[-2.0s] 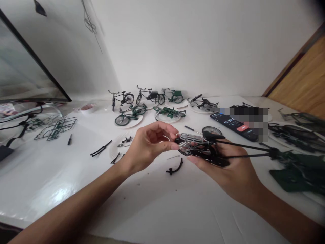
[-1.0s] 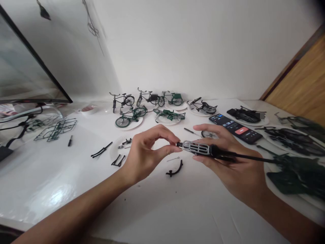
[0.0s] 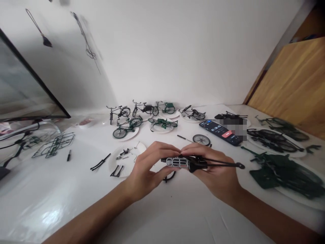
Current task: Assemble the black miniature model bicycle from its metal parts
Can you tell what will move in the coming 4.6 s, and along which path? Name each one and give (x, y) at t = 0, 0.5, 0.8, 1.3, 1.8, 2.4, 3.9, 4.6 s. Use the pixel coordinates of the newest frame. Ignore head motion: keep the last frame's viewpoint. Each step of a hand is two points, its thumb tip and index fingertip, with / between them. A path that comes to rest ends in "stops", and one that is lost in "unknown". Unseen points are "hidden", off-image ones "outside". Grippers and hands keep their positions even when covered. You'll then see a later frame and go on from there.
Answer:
black miniature bicycle frame with rear wheel: (192, 163) (179, 146) (185, 160) (184, 154) (192, 145) (186, 147) (180, 148) (179, 149)
left hand: (178, 169)/(181, 154) (167, 152)/(166, 142) (161, 157)/(169, 145) (157, 146)/(165, 135) (143, 139)/(149, 138) (159, 189)/(168, 185) (98, 161)/(103, 155) (100, 160)/(104, 156)
right hand: (184, 162)/(183, 155) (178, 156)/(179, 149) (188, 141)/(176, 160) (185, 149)/(180, 149) (191, 139)/(189, 139) (187, 141)/(184, 139) (183, 147)/(186, 147) (181, 149)/(186, 150)

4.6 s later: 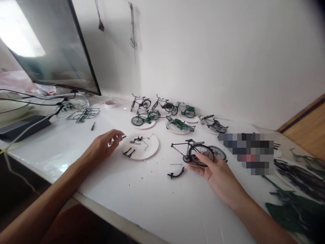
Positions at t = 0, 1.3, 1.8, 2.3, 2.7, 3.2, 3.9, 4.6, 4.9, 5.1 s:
black miniature bicycle frame with rear wheel: (194, 152) (195, 153) (186, 148) stops
small silver metal stay: (151, 136) (151, 136) hidden hidden hidden hidden (179, 151) (177, 153) stops
right hand: (197, 152)/(200, 155) (195, 152)/(197, 151) (187, 147)/(190, 149) stops

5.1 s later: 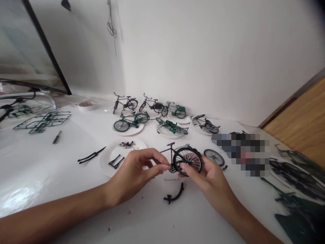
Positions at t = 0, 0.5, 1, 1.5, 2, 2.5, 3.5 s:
black miniature bicycle frame with rear wheel: (181, 160) (181, 158) (175, 163) (170, 169) (171, 170) (169, 171) (167, 199)
left hand: (170, 167)/(169, 168) (168, 166)/(168, 166) (174, 171)/(171, 169) (171, 168)/(169, 169) (170, 167)/(170, 166) (172, 168)/(168, 169) (165, 182)/(169, 192)
right hand: (180, 161)/(181, 160) (183, 161)/(182, 157) (178, 169)/(180, 146) (175, 175)/(173, 151) (175, 177)/(171, 153) (173, 179)/(169, 156) (169, 189)/(172, 192)

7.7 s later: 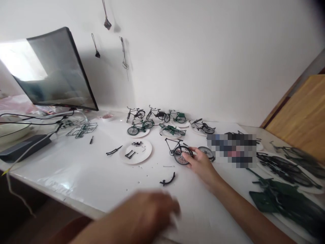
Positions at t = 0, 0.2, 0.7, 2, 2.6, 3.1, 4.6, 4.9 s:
black miniature bicycle frame with rear wheel: (180, 152) (180, 154) (178, 155) (173, 162) (170, 167) (169, 169) (169, 165) (171, 163)
thin silver metal rod: (169, 167) (169, 167) (176, 151) (176, 154) hidden hidden (174, 159) (174, 158)
left hand: (169, 207)/(178, 212) (162, 166)/(165, 169) (172, 151)/(176, 153) (173, 155)/(183, 150) (172, 160)/(178, 161) (172, 162)/(175, 163) (171, 160)/(177, 160) (170, 156)/(175, 153)
right hand: (181, 153)/(185, 149) (181, 153)/(186, 149) (180, 153)/(183, 148) (174, 157)/(173, 150) (173, 157)/(168, 155) (174, 158)/(168, 154) (173, 162)/(171, 154) (174, 161)/(172, 154)

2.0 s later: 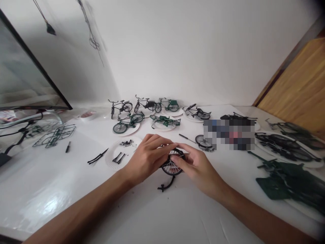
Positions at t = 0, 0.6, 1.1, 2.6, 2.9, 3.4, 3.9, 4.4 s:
black miniature bicycle frame with rear wheel: (171, 161) (167, 168) (167, 171) (167, 166) (168, 163) (166, 164) (170, 146) (169, 146)
thin silver metal rod: (173, 152) hidden hidden (171, 159) (171, 157) (169, 157) (179, 143) hidden
left hand: (170, 153)/(181, 145) (169, 159)/(177, 159) (169, 163)/(173, 163) (168, 160)/(175, 159) (166, 155)/(171, 150) (166, 153)/(167, 152) (145, 128)/(142, 120) (169, 149)/(166, 141)
right hand: (171, 155)/(169, 145) (170, 156)/(163, 152) (171, 157)/(163, 151) (171, 161)/(167, 149) (171, 160)/(168, 150) (169, 163)/(163, 157) (178, 148)/(175, 141) (176, 149)/(172, 143)

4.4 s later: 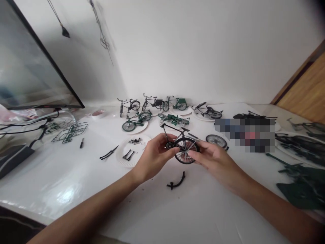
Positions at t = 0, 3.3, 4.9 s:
black miniature bicycle frame with rear wheel: (180, 146) (187, 140) (247, 111)
left hand: (181, 149)/(177, 140) (133, 138)/(134, 143) (129, 135)/(128, 134)
right hand: (188, 149)/(183, 142) (188, 146)/(191, 143) (234, 121)/(235, 120)

